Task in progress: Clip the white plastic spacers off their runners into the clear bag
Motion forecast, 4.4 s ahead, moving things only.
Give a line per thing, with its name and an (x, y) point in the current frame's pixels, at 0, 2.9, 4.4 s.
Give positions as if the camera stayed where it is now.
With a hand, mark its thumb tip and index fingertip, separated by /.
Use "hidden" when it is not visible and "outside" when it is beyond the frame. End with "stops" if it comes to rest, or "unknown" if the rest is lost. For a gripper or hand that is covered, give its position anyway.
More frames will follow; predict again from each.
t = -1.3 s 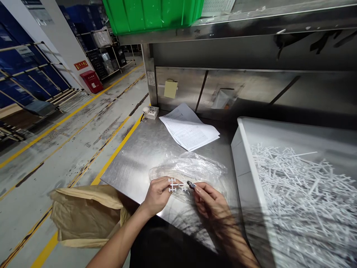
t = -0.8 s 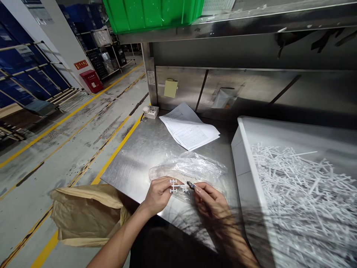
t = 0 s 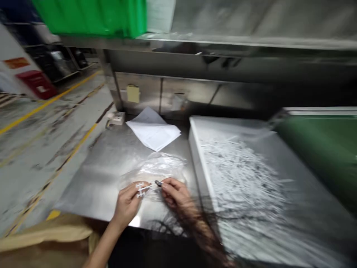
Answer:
small metal clippers: (159, 183) (189, 136) (158, 183)
white plastic runner with spacers: hidden (185, 146) (177, 150)
right hand: (164, 183)/(164, 187) (189, 142)/(194, 138) (157, 186)/(153, 188)

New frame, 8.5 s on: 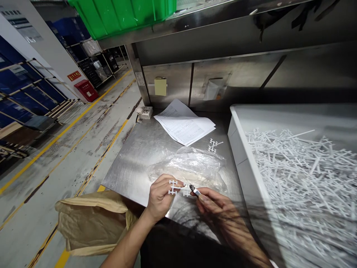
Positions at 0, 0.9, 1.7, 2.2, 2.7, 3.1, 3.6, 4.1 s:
white plastic runner with spacers: (178, 188) (180, 186) (172, 179) (179, 187) stops
small metal clippers: hidden (195, 188) (193, 191) (186, 197) stops
left hand: (176, 186)/(185, 187) (178, 185)/(185, 185) (170, 179)/(176, 181) (177, 184)/(184, 188) stops

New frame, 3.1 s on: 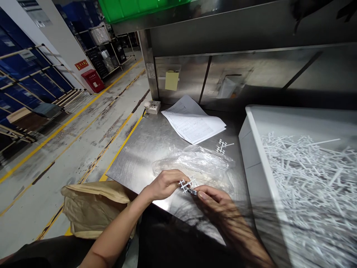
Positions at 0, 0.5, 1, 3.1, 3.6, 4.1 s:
white plastic runner with spacers: (187, 185) (187, 185) (187, 186) (146, 214) (142, 239) (139, 235)
small metal clippers: (192, 192) (193, 192) (193, 193) (206, 222) hidden hidden
left hand: (185, 182)/(190, 186) (186, 182)/(190, 188) (185, 183)/(190, 188) (149, 217)/(147, 214) (147, 240)/(144, 237) (143, 236)/(140, 231)
right hand: (197, 189)/(193, 197) (196, 189)/(195, 196) (195, 190)/(195, 198) (205, 233)/(202, 221) unknown

